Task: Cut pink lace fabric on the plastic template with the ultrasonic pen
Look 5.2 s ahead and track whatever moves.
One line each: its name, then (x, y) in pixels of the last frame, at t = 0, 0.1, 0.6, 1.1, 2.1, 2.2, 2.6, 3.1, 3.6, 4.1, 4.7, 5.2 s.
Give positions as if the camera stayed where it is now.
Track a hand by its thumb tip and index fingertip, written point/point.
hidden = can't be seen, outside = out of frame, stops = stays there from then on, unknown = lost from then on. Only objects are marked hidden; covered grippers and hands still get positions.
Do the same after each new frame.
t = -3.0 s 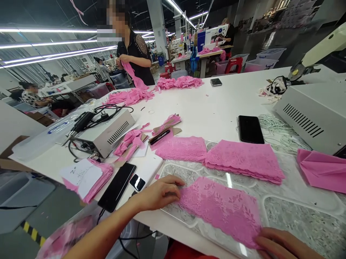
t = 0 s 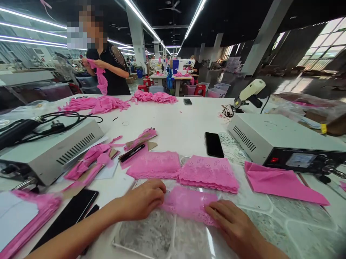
pink lace piece: (189, 204) (185, 211) stops
pink lace piece: hidden hidden (205, 170) (205, 169) (222, 155) (234, 151) (290, 221) (293, 248) stops
plain pink fabric piece: hidden hidden hidden hidden hidden hidden hidden hidden (292, 178) (297, 178) (300, 178) (319, 196)
left hand: (161, 200)/(160, 210) (154, 211)/(153, 222) (178, 184)/(179, 185) (180, 175)/(181, 181) (226, 168)/(221, 173) (229, 166)/(227, 171) (260, 221)/(263, 225) (263, 217)/(264, 224) (271, 184)/(265, 175) (271, 180)/(264, 174) (273, 182)/(268, 173) (281, 202)/(276, 208)
right hand: (220, 216)/(205, 210) (217, 226)/(199, 221) (214, 182)/(206, 175) (214, 182)/(206, 176) (235, 148)/(233, 148) (262, 146)/(258, 146) outside outside/(340, 242) (302, 194)/(291, 190) (284, 187)/(275, 186) (280, 182)/(275, 186) (324, 217)/(311, 210)

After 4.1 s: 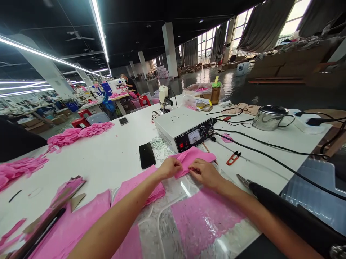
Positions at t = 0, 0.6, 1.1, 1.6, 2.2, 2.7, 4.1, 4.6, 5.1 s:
plain pink fabric piece: (190, 160) (192, 158) (195, 169) (207, 211) (197, 212) (194, 212) (212, 215) stops
left hand: (186, 167)/(184, 164) (187, 168)/(184, 162) (185, 188)/(186, 194) (200, 233)/(201, 241) (238, 214)/(233, 208) (226, 207)/(229, 213) outside outside (151, 258)/(166, 249)
right hand: (191, 169)/(188, 171) (189, 167)/(188, 171) (212, 177)/(205, 177) (238, 205)/(228, 202) (245, 207)/(229, 198) (248, 206)/(232, 194) outside outside (232, 230)/(224, 227)

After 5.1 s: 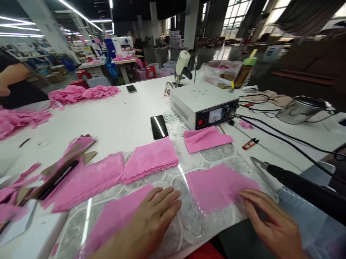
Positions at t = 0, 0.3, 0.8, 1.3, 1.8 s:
black ultrasonic cutting pen: (308, 192) (308, 192) (333, 204) outside outside
left hand: (169, 211)/(182, 206) (204, 192)/(219, 187) (212, 200)/(222, 190) (211, 198)/(220, 191) (210, 199)/(220, 192)
right hand: (246, 200)/(238, 197) (276, 191)/(276, 189) (298, 182)/(325, 175) outside outside

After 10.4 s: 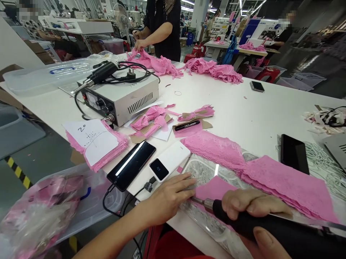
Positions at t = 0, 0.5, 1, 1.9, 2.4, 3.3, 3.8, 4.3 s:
black ultrasonic cutting pen: (337, 237) outside outside (326, 203) (283, 207) (308, 211) (287, 206) (301, 205)
left hand: (176, 194)/(196, 194) (194, 192)/(212, 192) (195, 197)/(207, 196) (189, 201)/(202, 199) (186, 209)/(196, 204) (186, 210)/(198, 202) stops

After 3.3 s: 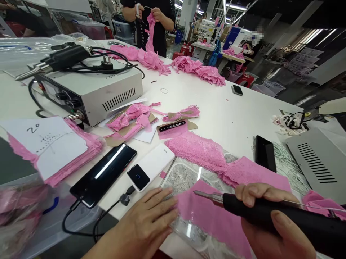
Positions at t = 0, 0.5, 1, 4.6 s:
black ultrasonic cutting pen: (284, 222) (267, 220) (278, 216) outside
left hand: (167, 224)/(180, 213) (167, 224)/(179, 213) (166, 224)/(180, 213) (203, 222)/(222, 220)
right hand: (275, 210)/(268, 200) (260, 213)/(255, 203) (267, 207)/(263, 199) outside

